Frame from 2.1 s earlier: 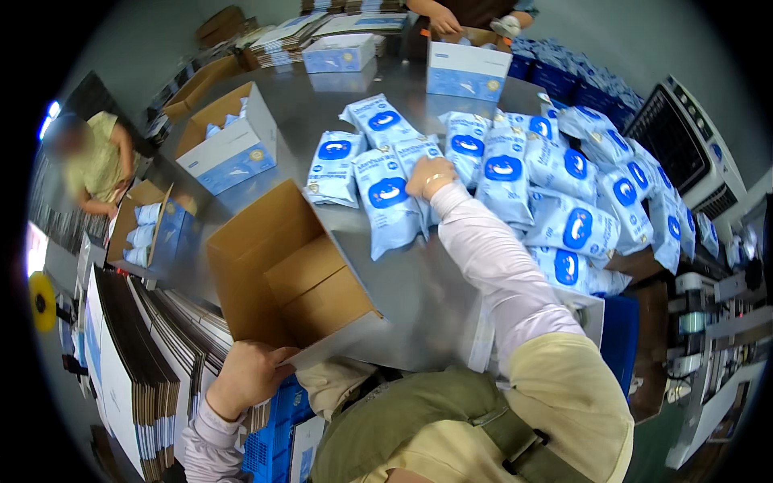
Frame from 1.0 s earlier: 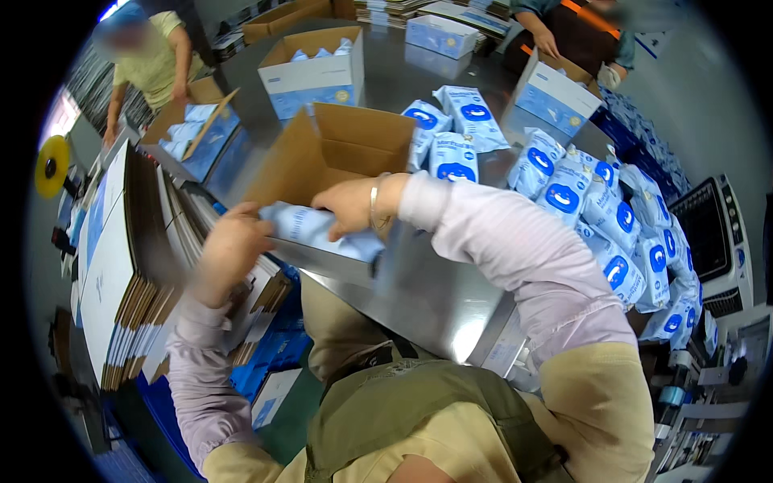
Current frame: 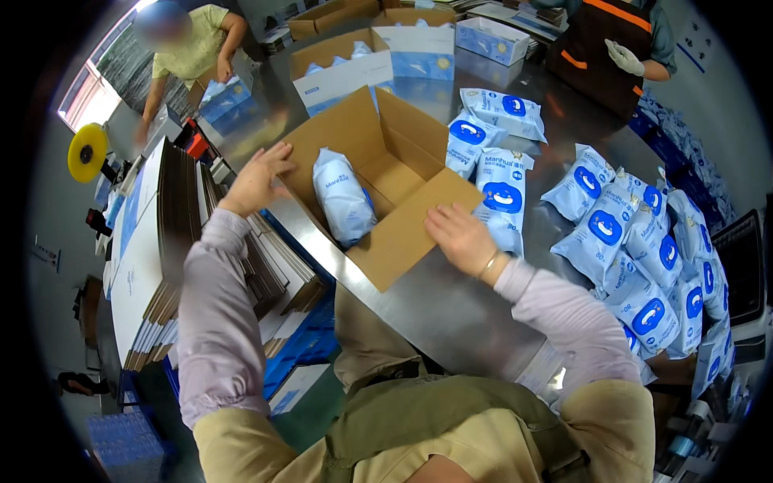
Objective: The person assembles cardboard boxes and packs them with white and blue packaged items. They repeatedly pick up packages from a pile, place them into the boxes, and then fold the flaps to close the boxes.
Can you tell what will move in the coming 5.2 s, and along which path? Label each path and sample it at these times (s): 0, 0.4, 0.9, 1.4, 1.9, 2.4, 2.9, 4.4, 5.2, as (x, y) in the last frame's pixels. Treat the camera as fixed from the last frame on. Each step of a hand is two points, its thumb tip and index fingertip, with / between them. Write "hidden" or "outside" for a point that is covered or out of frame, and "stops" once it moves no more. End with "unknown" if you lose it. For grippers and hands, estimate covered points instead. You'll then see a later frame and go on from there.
white and blue cardboard box: (374, 181) (317, 167) (317, 167) (317, 167) (317, 167) (317, 167) (362, 202) (428, 237) (414, 235)
light blue wipes pack: (343, 196) (343, 196) (343, 196) hidden hidden hidden hidden (386, 230) (375, 227)
light blue wipes pack: (501, 199) (501, 199) (485, 198) (300, 83) (336, 160) (374, 211) (367, 199) (418, 230) (418, 230)
light blue wipes pack: (581, 181) (581, 181) (534, 193) (391, 67) (389, 151) (418, 218) (400, 194) (464, 233) (460, 239)
left hand: (276, 193)/(289, 165) (401, 130)/(406, 107) (484, 218)/(471, 183) (324, 122)/(317, 86) (327, 119)/(328, 117) (367, 158)/(353, 165) (361, 163)/(347, 162) (394, 223)/(381, 184) (371, 314)/(378, 297)
right hand: (433, 235)/(424, 221) (480, 191)/(476, 178) (543, 215)/(549, 182) (411, 160)/(458, 78) (390, 157)/(409, 139) (388, 165)/(405, 137) (556, 347)/(557, 327) (472, 235)/(444, 201) (584, 340)/(581, 336)

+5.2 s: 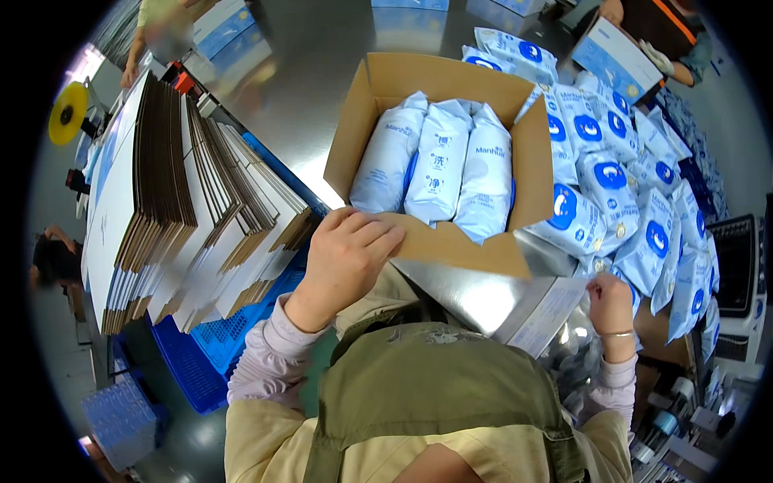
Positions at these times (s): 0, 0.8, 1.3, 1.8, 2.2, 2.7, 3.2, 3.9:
white and blue cardboard box: (441, 163) (447, 169) (447, 169) (447, 169) (434, 165) (245, 15) stops
left hand: (387, 251)/(398, 230) (386, 139)/(387, 140) (464, 210)/(454, 211) (496, 283)/(487, 259) (503, 269)/(512, 259) (240, 159)/(212, 109) (159, 219)/(119, 188) (144, 189)/(141, 188)
right hand: (596, 297)/(594, 293) (593, 335)/(599, 319) (498, 255)/(502, 224) (512, 277)/(511, 251) (597, 350)/(601, 335) (570, 313)/(572, 297) (537, 260)/(530, 244) (564, 264)/(555, 247)

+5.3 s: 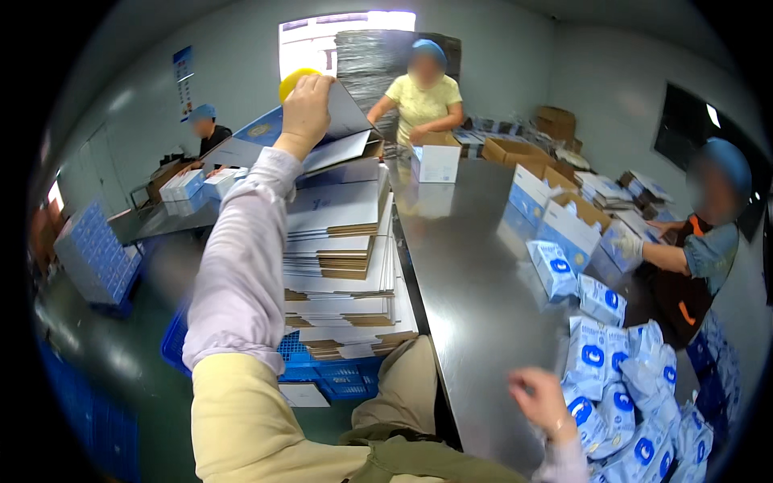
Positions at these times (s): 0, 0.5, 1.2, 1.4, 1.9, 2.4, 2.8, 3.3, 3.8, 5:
white and blue cardboard box: (296, 133) (286, 120) (487, 301) (475, 297) (461, 325) (501, 325) (489, 347) (470, 316) (488, 318) (484, 285)
light blue wipes pack: hidden hidden hidden (572, 351) (572, 351) (572, 351) (572, 351) (570, 339) (614, 267) (496, 344)
light blue wipes pack: hidden hidden hidden (565, 415) (565, 415) (565, 415) (565, 415) (565, 415) (565, 415) (514, 412)
left hand: (325, 99)/(333, 86) (258, 61)/(262, 51) (407, 220)/(418, 224) (389, 226)/(399, 228) (451, 269)/(454, 266) (442, 266)/(447, 265) (442, 368)/(463, 364) (437, 273)/(465, 249) (445, 272)/(459, 256) (498, 402)/(521, 382)
right hand: (510, 384)/(509, 368) (342, 264)/(337, 227) (602, 273)/(603, 284) (570, 274)/(577, 271) (510, 278)/(525, 263) (525, 378)/(561, 342) (530, 335)/(556, 314) (553, 332)/(569, 327) (602, 288)/(614, 269) (587, 419)/(616, 406)

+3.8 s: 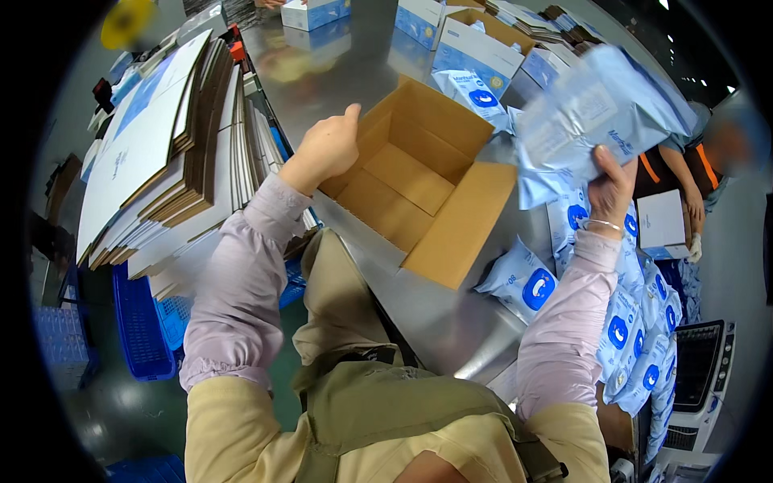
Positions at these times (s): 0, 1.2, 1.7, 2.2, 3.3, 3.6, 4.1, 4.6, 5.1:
white and blue cardboard box: (417, 181) (401, 147) (401, 147) (401, 147) (401, 147) (401, 147) (401, 147) (457, 280) (465, 284)
light blue wipes pack: (598, 121) (440, 239) stops
light blue wipes pack: (522, 280) (490, 301) (534, 228) (404, 145) (478, 273) stops
light blue wipes pack: hidden (569, 290) (618, 219) (432, 130) (508, 297) stops
small clear round sticker: hidden hidden hidden hidden (538, 402) (567, 413) (481, 276) (453, 249) (464, 246)
left hand: (340, 139)/(355, 110) (457, 299)/(481, 271) (522, 297)/(491, 218) (391, 146)/(371, 131) (459, 292)/(485, 258) (482, 318)/(513, 292) (478, 290)/(484, 270) (450, 255)/(442, 250) (442, 324)/(438, 318)
right hand: (587, 150)/(599, 123) (562, 294)/(590, 277) (558, 294)/(598, 249) (425, 143)/(443, 119) (536, 407)/(534, 402) (563, 412)/(572, 400) (530, 323)/(539, 305) (508, 356)/(531, 320) (479, 361)/(498, 322)

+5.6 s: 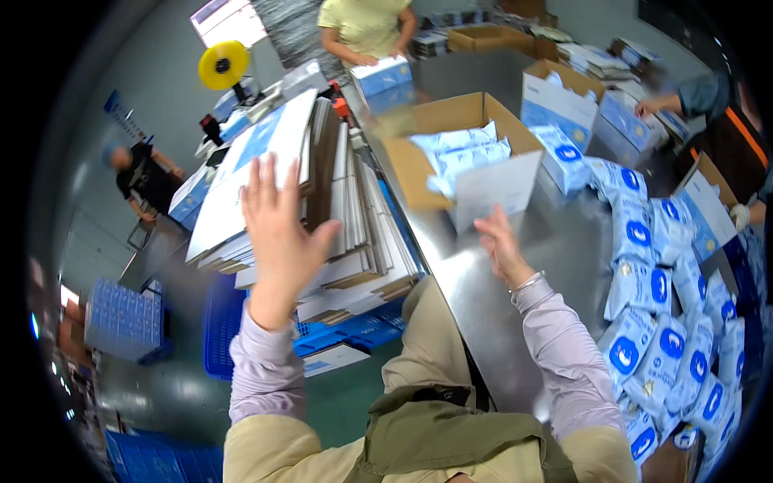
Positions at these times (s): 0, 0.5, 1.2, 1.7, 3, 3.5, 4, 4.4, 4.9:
white and blue cardboard box: (465, 163) (413, 82) stops
white and blue cardboard box: (248, 175) (337, 173) (515, 246) (565, 289) (547, 240) (517, 261) (516, 243) (532, 261) (521, 255)
light blue wipes pack: hidden hidden hidden hidden (613, 348) (613, 348) (597, 351) (637, 341) (461, 260)
left hand: (331, 234)/(310, 183) (164, 272)/(186, 204) (372, 234)/(392, 210) (427, 278)/(451, 244) (472, 268)/(491, 244) (444, 246)/(439, 190) (450, 211)/(465, 164) (472, 214)/(493, 172) (451, 170)/(460, 165)
right hand: (464, 235)/(487, 213) (631, 183)/(635, 156) (627, 195)/(639, 180) (636, 239)/(647, 187) (564, 337)/(583, 301) (553, 298)/(576, 268) (591, 328)/(612, 329) (636, 342)/(665, 304) (487, 275)/(492, 240)

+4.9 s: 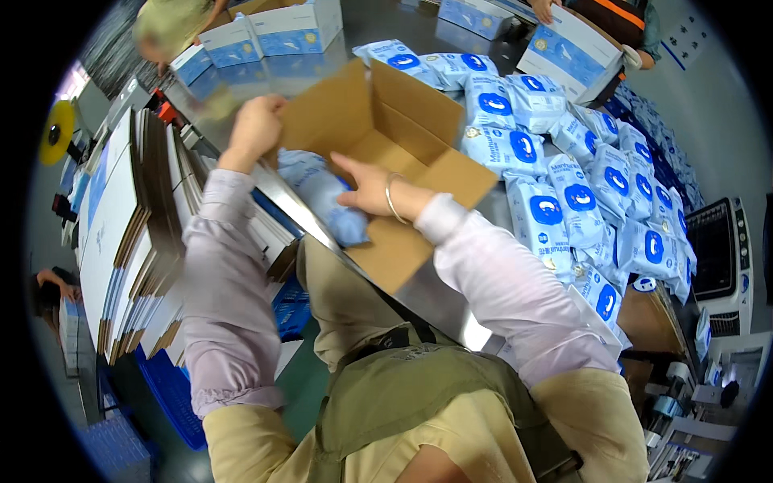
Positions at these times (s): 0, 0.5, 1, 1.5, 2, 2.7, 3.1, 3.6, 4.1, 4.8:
white and blue cardboard box: (380, 163) (329, 138) (329, 138) (329, 138) (329, 138) (409, 204) (423, 222) (411, 210) stops
light blue wipes pack: (321, 196) (380, 217) stops
light blue wipes pack: (540, 223) (536, 219) (468, 227) (457, 218) (309, 119) (407, 201) stops
light blue wipes pack: (577, 199) (558, 182) (556, 194) (519, 223) (351, 100) (453, 193) stops
left hand: (278, 112)/(288, 103) (543, 240)/(558, 209) (497, 267)/(501, 229) (473, 273)/(429, 208) (325, 137)/(300, 139) (409, 291)/(412, 236) (425, 289)/(431, 242) (512, 326)/(523, 268) (482, 253)/(486, 250) (390, 264)/(393, 216)
right hand: (353, 198)/(344, 162) (552, 206)/(578, 177) (542, 212)/(573, 184) (513, 245)/(514, 200) (361, 111)/(371, 88) (577, 340)/(575, 318) (546, 347)/(547, 338) (581, 315)/(582, 309) (503, 263)/(512, 222) (552, 343)/(557, 327)

